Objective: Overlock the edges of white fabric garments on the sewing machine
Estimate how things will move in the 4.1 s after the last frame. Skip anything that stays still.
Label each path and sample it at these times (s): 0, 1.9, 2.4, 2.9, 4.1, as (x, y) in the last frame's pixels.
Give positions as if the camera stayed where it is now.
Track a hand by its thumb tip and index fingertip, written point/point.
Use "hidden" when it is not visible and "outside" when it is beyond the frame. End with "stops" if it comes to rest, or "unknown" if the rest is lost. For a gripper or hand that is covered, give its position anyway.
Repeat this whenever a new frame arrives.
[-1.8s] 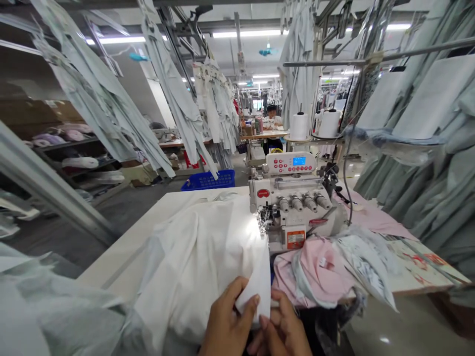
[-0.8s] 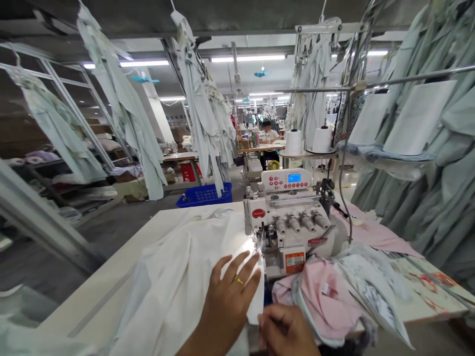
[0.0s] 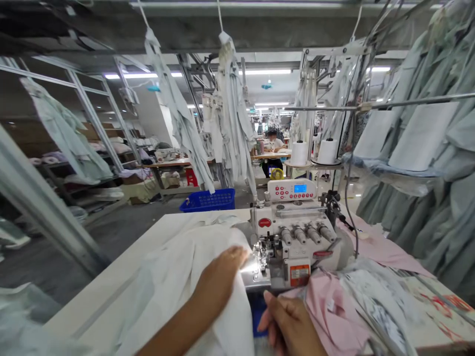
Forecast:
white and pale green garment: (189, 287) outside outside outside outside
right hand: (263, 287)/(259, 323) outside unknown

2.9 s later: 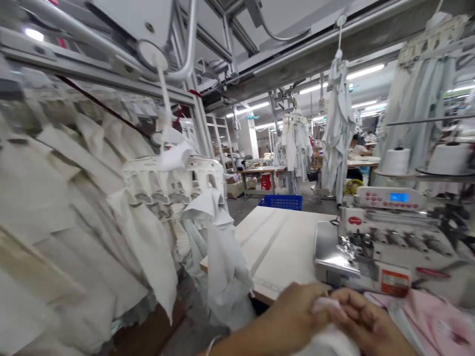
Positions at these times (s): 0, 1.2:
white and pale green garment: (327, 334) (316, 319)
left hand: (342, 319)/(330, 316) (335, 281)/(325, 292)
right hand: (325, 311)/(324, 311) (329, 293)/(322, 294)

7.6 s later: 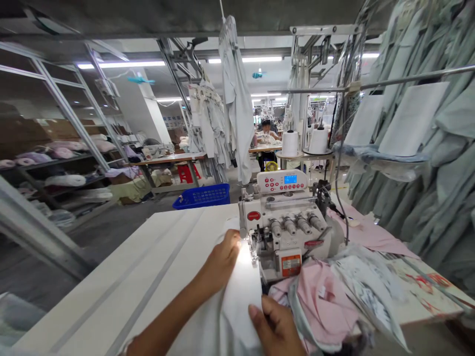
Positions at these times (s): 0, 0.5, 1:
white and pale green garment: (234, 307) (216, 308) (200, 280)
left hand: (238, 243)/(242, 239) (177, 275)/(177, 269) (217, 195)/(211, 183)

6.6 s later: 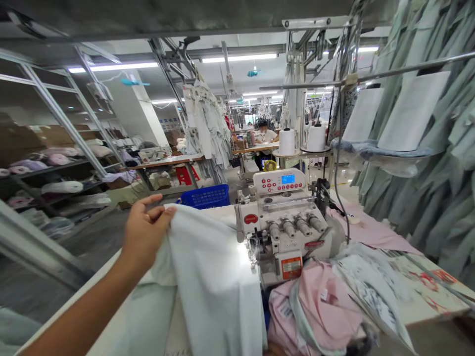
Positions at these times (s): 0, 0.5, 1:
white and pale green garment: (204, 287) (206, 273) (202, 274)
left hand: (174, 203)/(163, 193) (232, 337)/(243, 282) (228, 331)/(253, 311)

